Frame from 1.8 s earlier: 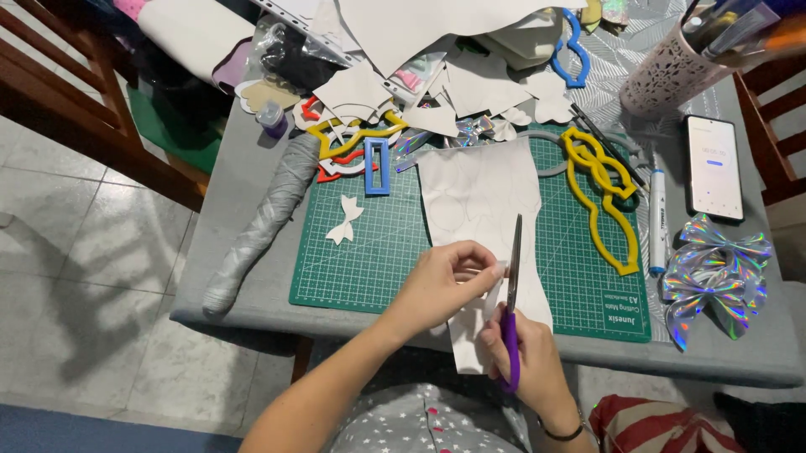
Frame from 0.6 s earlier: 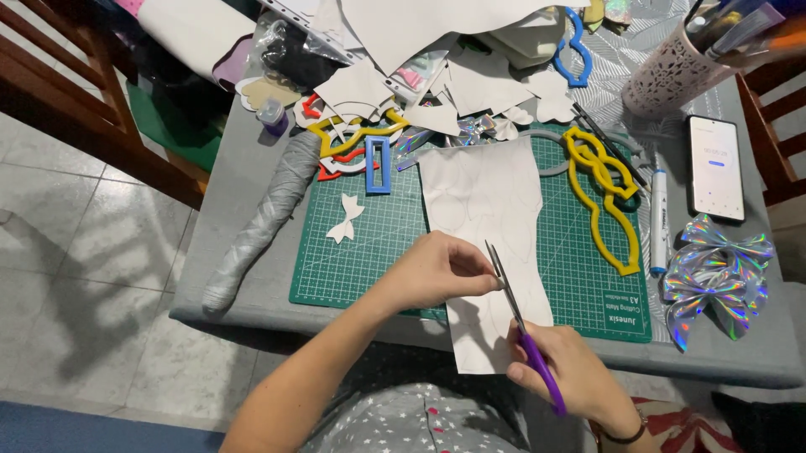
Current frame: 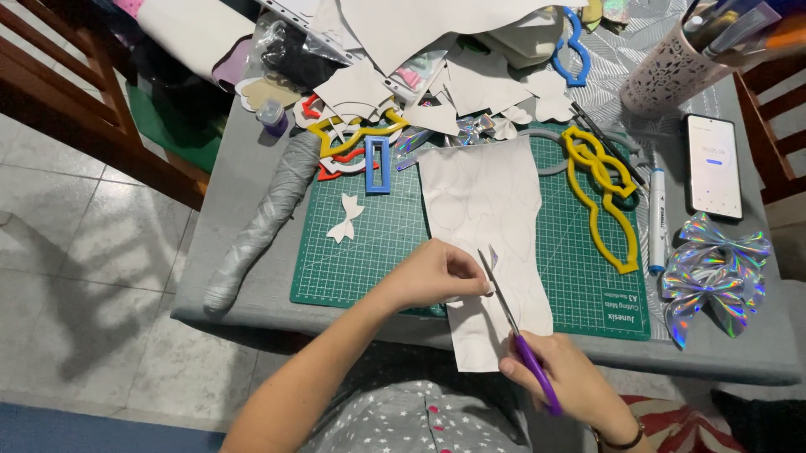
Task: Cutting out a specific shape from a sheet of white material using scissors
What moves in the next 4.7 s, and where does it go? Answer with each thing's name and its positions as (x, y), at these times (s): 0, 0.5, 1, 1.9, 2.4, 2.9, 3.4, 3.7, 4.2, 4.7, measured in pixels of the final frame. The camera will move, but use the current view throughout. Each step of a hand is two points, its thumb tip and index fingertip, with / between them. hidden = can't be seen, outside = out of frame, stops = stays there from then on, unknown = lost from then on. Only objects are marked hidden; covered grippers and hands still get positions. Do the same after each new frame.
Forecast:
purple-handled scissors: (516, 332) (589, 264) (591, 272) (591, 272) (590, 269) (577, 283) (556, 293) (506, 380) (458, 345) (457, 345)
long white sheet with traced outlines: (485, 239) (485, 239) (485, 239) (499, 261) (495, 259) (475, 241) (455, 234) (439, 221) stops
small narrow white strip: (489, 288) (351, 231) (345, 222) stops
small white and holographic scrap: (492, 257) (480, 274) (475, 280) hidden hidden hidden hidden hidden hidden hidden
left hand: (486, 290)/(486, 292) (362, 215)/(357, 215) (349, 276)/(350, 268) (470, 385)/(487, 371) (501, 355)/(500, 334) (446, 281)/(450, 251) (458, 295)/(453, 299) (438, 275)/(441, 280) (434, 283)/(391, 305) (438, 285)/(390, 305)
right hand: (496, 362)/(523, 375) (606, 291)/(604, 269) (493, 267)/(496, 261) (621, 347)/(617, 336) (602, 314)/(610, 266) (515, 305)/(553, 302) (501, 300)/(527, 305) (504, 427)/(500, 416) (446, 383)/(452, 375) (447, 385)/(455, 376)

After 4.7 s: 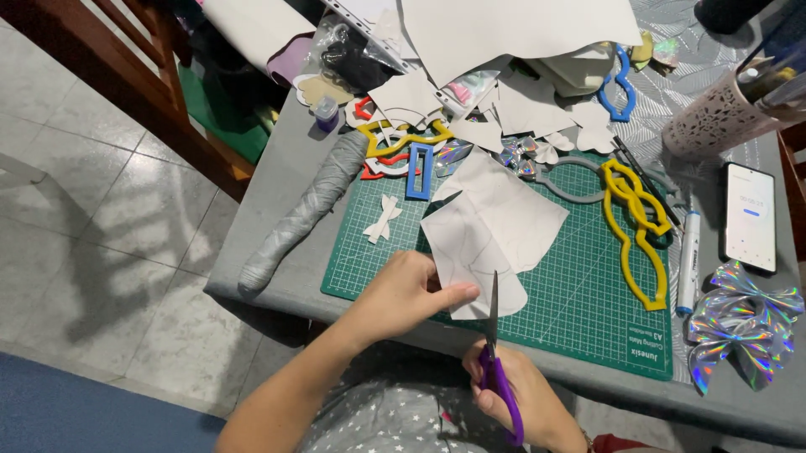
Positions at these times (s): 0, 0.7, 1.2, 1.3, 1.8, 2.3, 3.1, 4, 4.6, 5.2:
purple-handled scissors: (491, 354) (492, 351) (490, 351) (488, 351) (489, 347) (491, 345) (491, 346) (501, 347) (509, 345) (510, 349)
left hand: (474, 293)/(424, 306) (473, 304)/(463, 310) (471, 302)/(445, 317) (470, 302)/(458, 312) (473, 296)/(444, 316) (473, 301)/(436, 320) (471, 298)/(439, 320) (471, 306)/(432, 321) (478, 311)/(442, 327) (474, 302)/(431, 321)
right hand: (478, 391)/(480, 385) (480, 390)/(477, 385) (478, 385)/(477, 385) (477, 385)/(475, 385) (479, 384)/(475, 378) (476, 380)/(478, 380) (477, 381)/(492, 381) (492, 389)/(507, 384) (504, 393)/(519, 381) (513, 392)/(514, 390)

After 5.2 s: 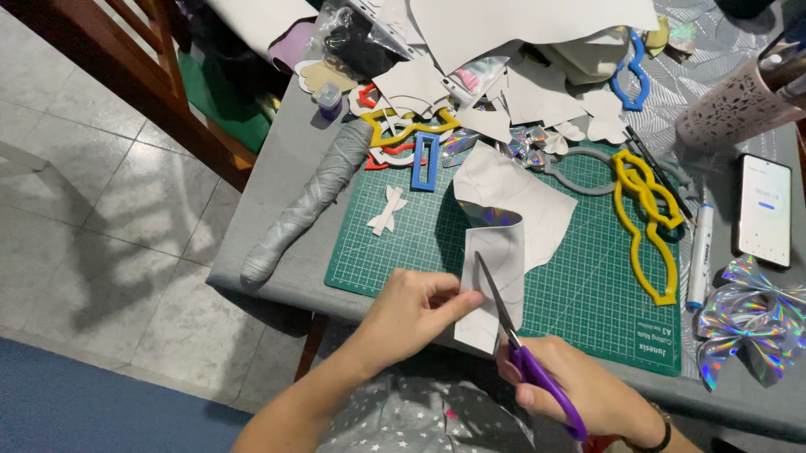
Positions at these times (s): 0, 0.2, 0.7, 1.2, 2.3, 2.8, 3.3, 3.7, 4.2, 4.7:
purple-handled scissors: (516, 345) (514, 340) (517, 339) (510, 337) (502, 349) (496, 349) stops
left hand: (479, 297)/(435, 315) (478, 296)/(436, 316) (478, 299)/(443, 319) (482, 304)/(441, 324) (478, 300)/(442, 319) (478, 306)/(443, 325) (478, 304)/(438, 325) (477, 289)/(461, 302) (476, 293)/(455, 311) (480, 285)/(437, 306)
right hand: (519, 389)/(519, 385) (515, 382)/(514, 381) (514, 387)/(526, 377) (512, 380)/(516, 375) (489, 387)/(491, 386) (478, 385)/(494, 385) (472, 381)/(495, 386) (475, 378)/(480, 379) (481, 384)/(472, 376) (480, 383)/(477, 380)

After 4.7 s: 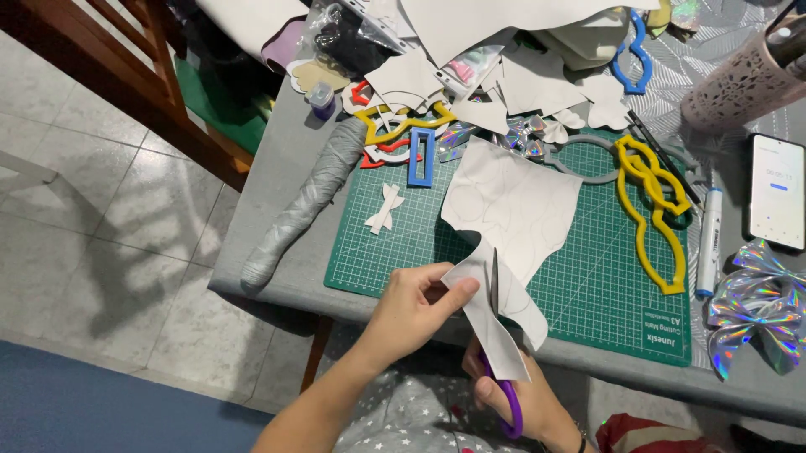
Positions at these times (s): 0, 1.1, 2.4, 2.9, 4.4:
left hand: (477, 283)/(434, 305) (474, 293)/(440, 316) (465, 283)/(427, 308) (466, 287)/(428, 312) (472, 300)/(425, 317)
right hand: (480, 382)/(479, 377) (487, 377)/(482, 378) (482, 375)/(471, 389) (478, 376)/(481, 396) (481, 375)/(505, 375)

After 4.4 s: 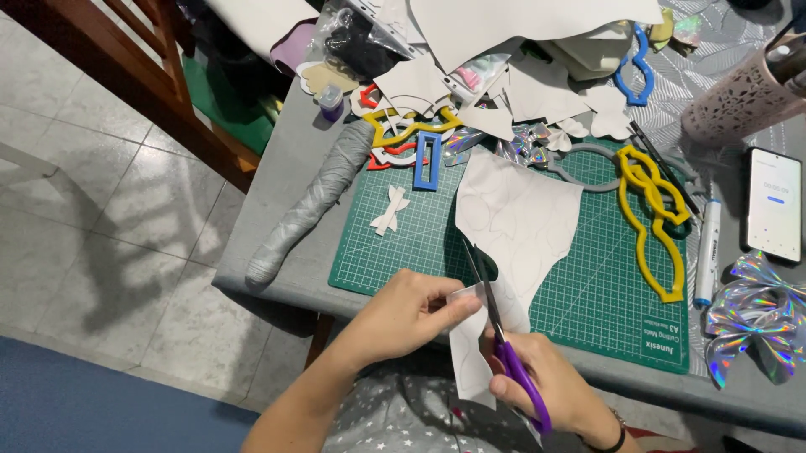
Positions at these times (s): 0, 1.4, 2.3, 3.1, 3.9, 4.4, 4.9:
purple-handled scissors: (501, 340) (592, 298) (536, 347) stops
white rectangular piece with traced bow outline: (471, 346) (500, 289) (488, 274) (491, 283) (492, 284) (490, 282) (496, 317)
left hand: (478, 302)/(431, 318) (530, 305)/(524, 299) (519, 296)/(510, 318) (521, 306)/(511, 323) (523, 306)/(506, 329) (534, 296)/(521, 301) (541, 306)/(536, 316)
right hand: (486, 376)/(508, 378) (538, 309)/(534, 328) (516, 396)/(516, 386) (517, 402)/(517, 389) (515, 392)/(522, 387) (515, 391)/(530, 392) (522, 392)/(507, 381)

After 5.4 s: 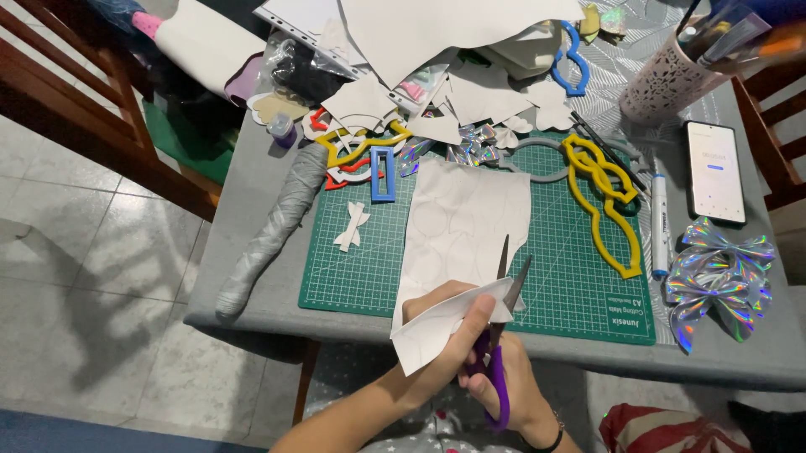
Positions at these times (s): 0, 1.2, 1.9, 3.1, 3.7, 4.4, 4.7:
purple-handled scissors: (494, 337) (499, 327) (500, 326) (507, 332) stops
white rectangular piece with traced bow outline: (447, 322) (452, 315) (450, 249) (474, 231) (487, 239) (492, 234) (496, 242)
left hand: (491, 302)/(491, 308) (503, 304)/(493, 303) (475, 281)/(434, 308) (483, 282)/(471, 265) (486, 290)/(473, 237) (485, 276)/(474, 252) (490, 288)/(485, 303)
right hand: (476, 379)/(472, 378) (473, 361)/(475, 382) (488, 376)/(482, 363) (495, 377)/(498, 371) (494, 384)/(488, 364) (490, 371)/(505, 372) (490, 376)/(495, 369)

